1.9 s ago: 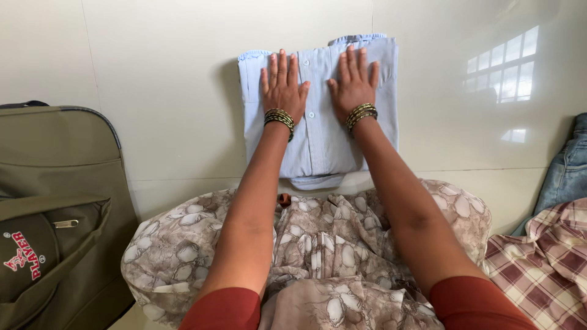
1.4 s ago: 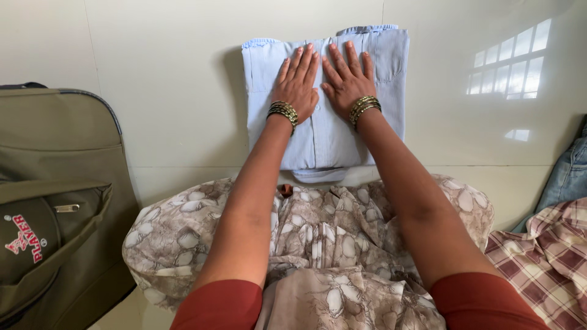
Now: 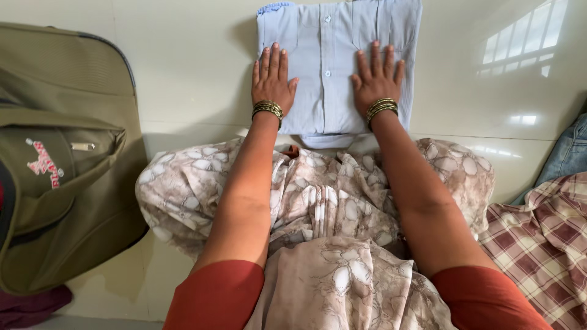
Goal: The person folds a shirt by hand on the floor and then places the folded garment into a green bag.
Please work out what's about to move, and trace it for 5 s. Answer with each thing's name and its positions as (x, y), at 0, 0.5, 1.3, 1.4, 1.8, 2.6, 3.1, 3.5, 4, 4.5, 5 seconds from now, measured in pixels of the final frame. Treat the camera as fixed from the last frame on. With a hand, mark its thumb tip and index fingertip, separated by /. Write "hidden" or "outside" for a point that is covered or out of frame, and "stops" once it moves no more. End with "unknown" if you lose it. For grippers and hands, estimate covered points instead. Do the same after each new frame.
light blue collared shirt: (336, 68) (336, 68) (325, 77) (326, 78) (330, 86) (332, 77) stops
left hand: (297, 78)/(282, 49) (314, 116)/(303, 86) (288, 126)/(289, 119) (288, 123)/(290, 119) (291, 136)/(291, 128) (312, 120)/(293, 96) (324, 104)/(312, 76) (322, 103)/(310, 77) (334, 94)/(320, 64) (305, 83)/(289, 59) (332, 56)/(324, 26)
right hand: (353, 74)/(362, 49) (342, 110)/(352, 83) (359, 135)/(349, 124) (355, 131)/(352, 127) (355, 139)/(353, 138) (333, 128)/(352, 104) (361, 101)/(385, 80) (346, 102)/(360, 82) (345, 93)/(354, 66) (361, 83)/(383, 64) (336, 53)/(348, 26)

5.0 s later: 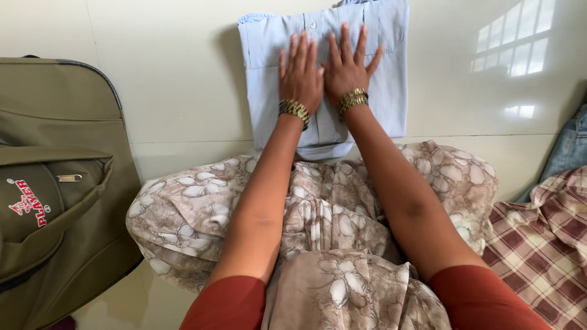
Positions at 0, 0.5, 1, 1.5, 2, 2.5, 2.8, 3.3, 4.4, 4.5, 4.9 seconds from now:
light blue collared shirt: (326, 79) (326, 79) (326, 79) (326, 79) (326, 79) (315, 95) (317, 93) (343, 106) (319, 89) (319, 89) (326, 86)
left hand: (319, 66)/(309, 37) (323, 48)/(295, 14) (296, 61)/(280, 28) (300, 126)/(283, 99) (316, 168)/(305, 129) (302, 148)/(302, 142) (296, 138)/(298, 133) (307, 98)/(304, 88) (302, 99)/(294, 88) (298, 91)/(292, 76) (306, 69)/(312, 63)
right hand: (323, 63)/(333, 34) (327, 38)/(342, 5) (384, 50)/(409, 24) (335, 120)/(345, 94) (339, 141)/(344, 116) (320, 186)/(322, 143) (343, 151)/(345, 124) (375, 108)/(385, 93) (341, 111)/(345, 94) (346, 91)/(351, 80) (337, 69)/(325, 56)

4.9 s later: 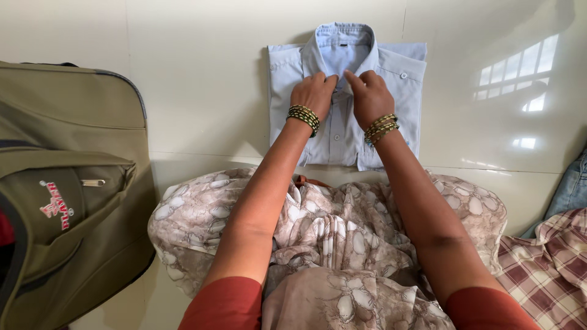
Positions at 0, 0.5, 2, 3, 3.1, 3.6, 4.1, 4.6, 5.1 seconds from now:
light blue collared shirt: (345, 103) (339, 99) (342, 91) (340, 96) stops
left hand: (327, 85)/(333, 80) (319, 72)/(320, 58) (336, 107)/(337, 98) (325, 117)/(327, 93) (326, 120)/(320, 91) (312, 112)/(291, 88) (310, 135)/(291, 111) (326, 145)/(318, 121) (266, 128)/(262, 127)
right hand: (357, 88)/(347, 75) (371, 85)/(367, 64) (345, 112)/(342, 98) (334, 115)/(343, 93) (341, 112)/(351, 95) (394, 110)/(417, 95) (374, 133)/(393, 116) (335, 149)/(339, 124) (342, 144)/(341, 128)

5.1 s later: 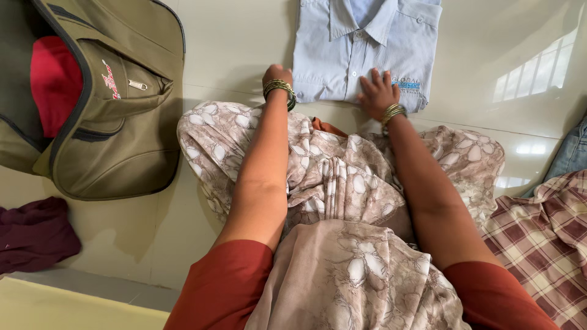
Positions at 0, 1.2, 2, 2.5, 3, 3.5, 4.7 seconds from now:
light blue collared shirt: (365, 46) (367, 58) (370, 60) (374, 59) (375, 54) (380, 42) (380, 42)
left hand: (288, 72)/(283, 72) (309, 82)/(306, 87) (330, 100)/(332, 94) (335, 102)/(337, 100) (340, 90)/(340, 92) (359, 82)/(353, 60) (376, 70)/(374, 51)
right hand: (361, 97)/(362, 80) (330, 97)/(329, 100) (363, 103)/(368, 100) (416, 117)/(437, 104) (424, 113)/(432, 99) (381, 82)/(381, 78) (413, 52)/(433, 34)

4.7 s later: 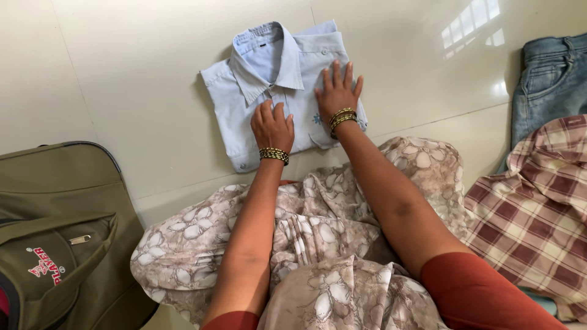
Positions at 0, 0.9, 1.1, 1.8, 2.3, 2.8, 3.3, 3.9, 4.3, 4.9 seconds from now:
light blue collared shirt: (285, 97) (285, 97) (285, 97) (285, 97) (282, 88) (278, 87) (273, 87) stops
left hand: (291, 118)/(281, 104) (292, 109)/(284, 83) (292, 107)/(284, 83) (227, 74)/(210, 61) (226, 51)/(230, 51) (216, 48)/(213, 54) (214, 60)/(212, 68) (240, 89)/(216, 74) (244, 82)/(235, 80) (256, 78)/(256, 66)
right hand: (314, 90)/(324, 68) (323, 55)/(339, 33) (314, 68)/(328, 42) (282, 85)/(290, 57) stops

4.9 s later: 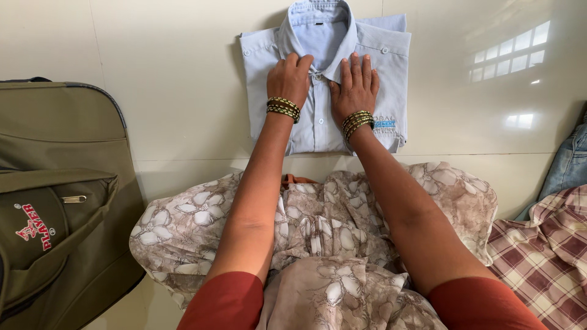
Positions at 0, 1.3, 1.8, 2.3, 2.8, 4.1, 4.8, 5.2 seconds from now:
left hand: (305, 70)/(310, 58) (310, 103)/(314, 83) (319, 108)/(311, 78) (318, 103)/(318, 103) (325, 101)/(317, 96) (293, 97)/(269, 73) (299, 114)/(277, 92) (315, 111)/(312, 92)
right hand: (332, 82)/(346, 59) (322, 77)/(328, 71) (334, 68)/(334, 69) (357, 68)/(358, 59) (364, 98)/(362, 95) (378, 92)/(399, 74) (358, 113)/(374, 91) (330, 113)/(329, 96)

